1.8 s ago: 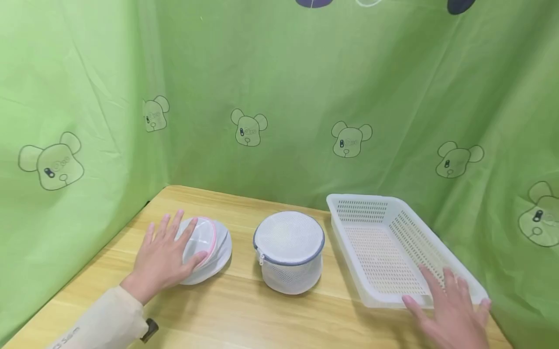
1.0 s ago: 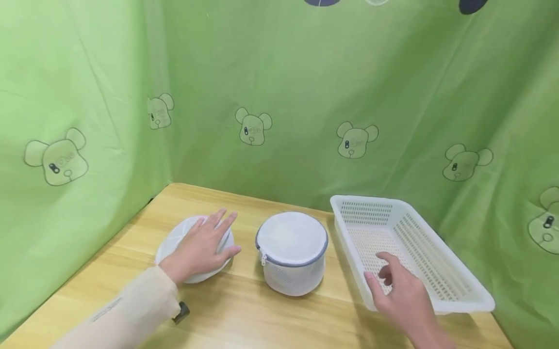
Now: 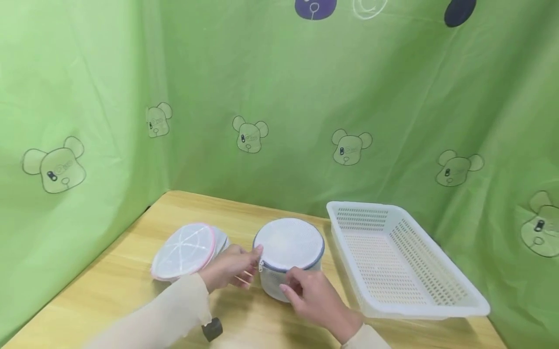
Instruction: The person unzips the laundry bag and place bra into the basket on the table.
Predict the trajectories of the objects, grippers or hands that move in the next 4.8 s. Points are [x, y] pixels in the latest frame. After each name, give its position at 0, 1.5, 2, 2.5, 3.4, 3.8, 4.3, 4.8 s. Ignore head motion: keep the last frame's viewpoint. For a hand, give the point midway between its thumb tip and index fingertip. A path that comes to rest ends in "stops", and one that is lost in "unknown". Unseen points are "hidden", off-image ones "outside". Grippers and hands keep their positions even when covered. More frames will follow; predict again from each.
left hand: [275, 256] [293, 261] [294, 262] [293, 260] [287, 259] [285, 258] [284, 258] [280, 256]
right hand: [297, 285] [300, 275] [304, 277] [307, 278] [317, 276] [323, 276] [327, 273] [335, 271]

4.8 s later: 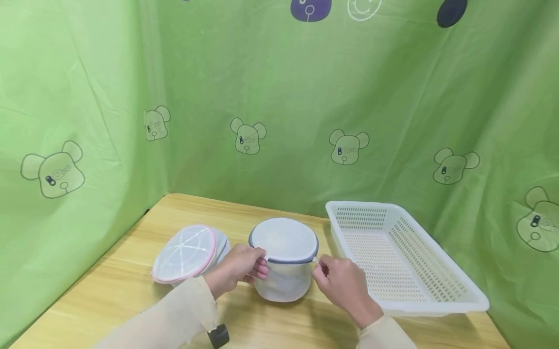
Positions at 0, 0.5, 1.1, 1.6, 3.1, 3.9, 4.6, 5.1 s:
left hand: [280, 256] [274, 248] [286, 256] [305, 263] [300, 264] [294, 265] stops
right hand: [335, 270] [334, 270] [324, 274] [311, 275] [315, 277] [323, 276] [326, 275] [327, 275]

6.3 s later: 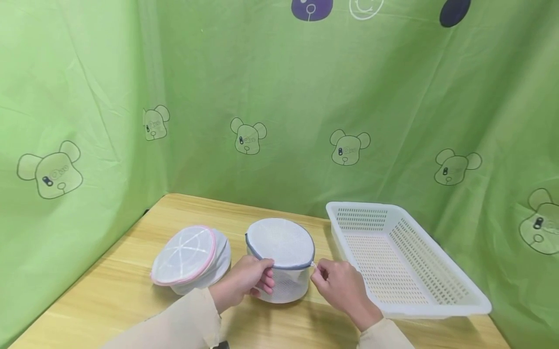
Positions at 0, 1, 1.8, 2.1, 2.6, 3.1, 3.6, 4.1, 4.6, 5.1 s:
left hand: [287, 266] [281, 267] [276, 264] [276, 259] [290, 263] [300, 268] [300, 269] [299, 271] [294, 270] [292, 269]
right hand: [333, 274] [339, 273] [338, 273] [335, 276] [327, 278] [317, 280] [315, 282] [317, 282] [323, 280] [328, 279]

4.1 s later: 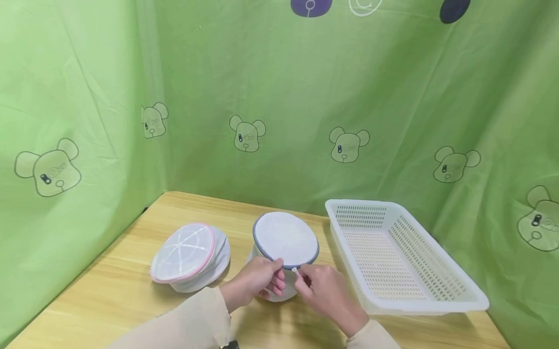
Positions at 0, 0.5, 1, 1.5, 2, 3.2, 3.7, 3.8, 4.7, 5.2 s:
left hand: [298, 268] [293, 267] [291, 266] [290, 267] [290, 269] [286, 270] [285, 270] [284, 270] [282, 270] [279, 269]
right hand: [315, 280] [322, 278] [327, 276] [327, 277] [328, 277] [334, 276] [336, 275] [336, 275] stops

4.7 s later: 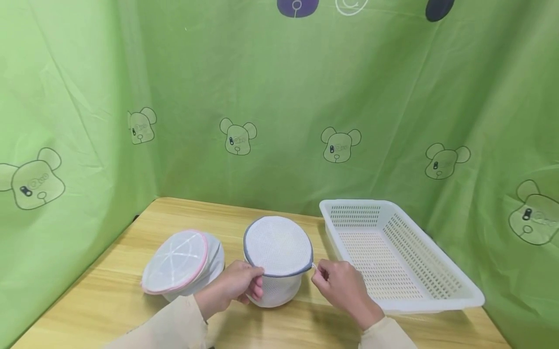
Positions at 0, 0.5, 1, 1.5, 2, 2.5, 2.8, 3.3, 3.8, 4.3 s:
left hand: [277, 274] [274, 274] [272, 274] [271, 272] [270, 269] [269, 267] [270, 266] [279, 269] [291, 273] [295, 275]
right hand: [335, 276] [336, 274] [338, 273] [338, 273] [336, 275] [335, 276] [333, 278] [328, 280] [317, 283] [308, 286]

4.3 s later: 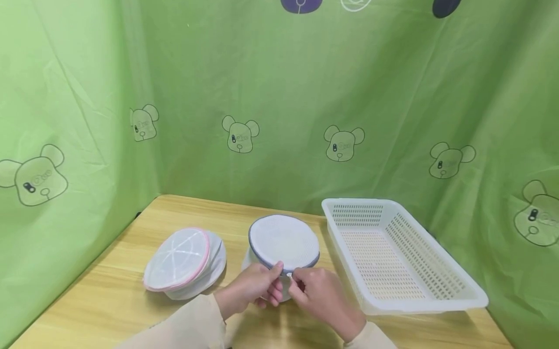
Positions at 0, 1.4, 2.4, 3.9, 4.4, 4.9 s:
left hand: [297, 274] [291, 273] [287, 273] [284, 275] stops
right hand: [310, 285] [316, 285] [328, 282] [339, 270] stops

